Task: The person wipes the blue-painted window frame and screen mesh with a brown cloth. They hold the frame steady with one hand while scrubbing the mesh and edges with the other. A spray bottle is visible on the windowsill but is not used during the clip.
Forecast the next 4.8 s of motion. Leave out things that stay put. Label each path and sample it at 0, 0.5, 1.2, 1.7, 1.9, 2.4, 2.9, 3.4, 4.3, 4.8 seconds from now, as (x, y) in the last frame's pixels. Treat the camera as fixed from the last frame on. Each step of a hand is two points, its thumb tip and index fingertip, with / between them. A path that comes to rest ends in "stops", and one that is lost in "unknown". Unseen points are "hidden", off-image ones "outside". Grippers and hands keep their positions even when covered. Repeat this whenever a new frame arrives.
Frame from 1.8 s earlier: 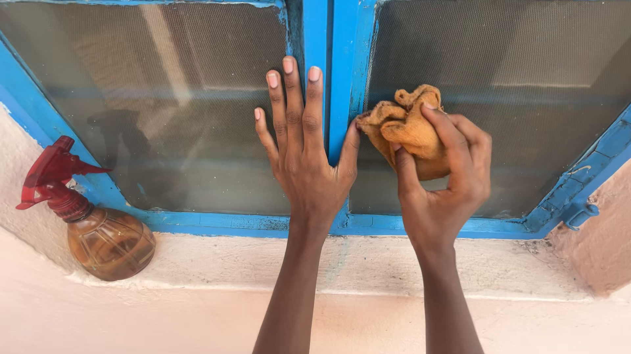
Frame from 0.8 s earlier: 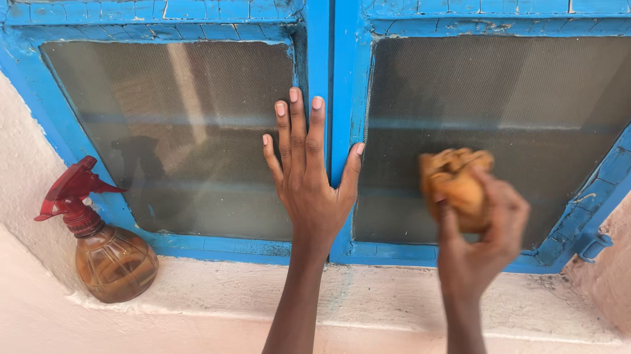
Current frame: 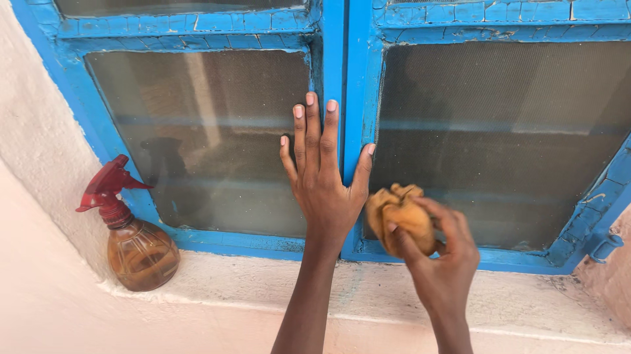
brown cloth: (399, 218) (313, 161) (289, 150) (260, 100) (282, 152) (264, 107) (295, 213) (254, 106) (230, 80) (210, 35)
left hand: (371, 146)/(331, 105) (327, 176)/(303, 154) (316, 165)/(293, 139) (280, 123)/(269, 78) (295, 179)/(308, 139) (276, 138)/(295, 97) (274, 231)/(313, 219) (237, 134)/(252, 82) (229, 109)/(228, 71) (218, 61)/(180, 10)
right hand: (392, 227)/(413, 199) (308, 201)/(347, 146) (429, 139)/(460, 115) (430, 145)/(450, 129) (432, 146)/(448, 129) (432, 150)/(453, 129) (432, 150)/(451, 130) (430, 152)/(448, 129) (419, 153)/(434, 136) (424, 154)/(440, 134)

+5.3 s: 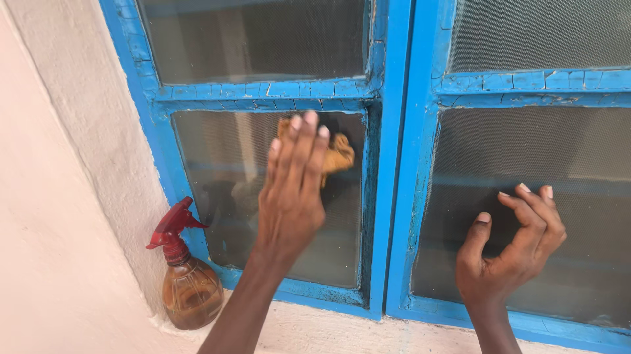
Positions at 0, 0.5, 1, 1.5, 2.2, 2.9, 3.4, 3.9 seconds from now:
brown cloth: (320, 149) (340, 198) (350, 222) (583, 117) outside outside outside (595, 11)
left hand: (305, 167)/(317, 127) (326, 219)/(348, 183) (352, 232)/(325, 190) (570, 147)/(573, 64) outside outside outside outside
right hand: (487, 217)/(499, 199) (493, 217)/(493, 203) (491, 219)/(492, 207) (524, 220)/(567, 174) outside outside outside (578, 53)/outside

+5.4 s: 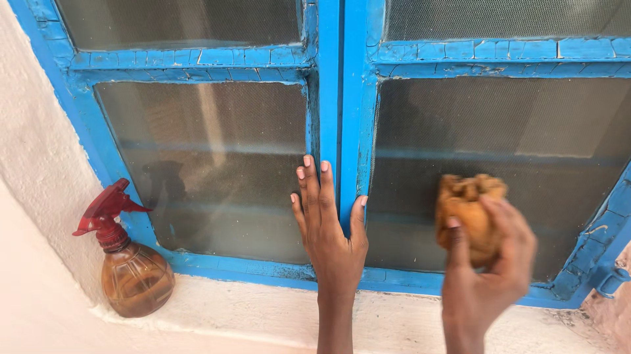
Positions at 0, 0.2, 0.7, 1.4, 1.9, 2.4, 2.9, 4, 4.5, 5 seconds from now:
brown cloth: (468, 216) (508, 219) (468, 224) (503, 240) (417, 249) (440, 240) (421, 242) (425, 213) (458, 178) (485, 169)
left hand: (361, 196)/(324, 163) (363, 196)/(325, 165) (368, 198)/(331, 168) (359, 205)/(326, 176) (357, 209)/(327, 180) (354, 206)/(324, 177) (353, 205)/(321, 177) (352, 214)/(325, 184) (354, 213)/(327, 187) (355, 221)/(333, 193)
right hand: (450, 220)/(483, 200) (482, 215)/(516, 205) (456, 225)/(484, 209) (493, 236)/(527, 230) (411, 255)/(430, 234) (430, 244)/(458, 225) (413, 251)/(445, 229) (429, 233)/(437, 202) (445, 195)/(463, 173) (470, 186)/(500, 166)

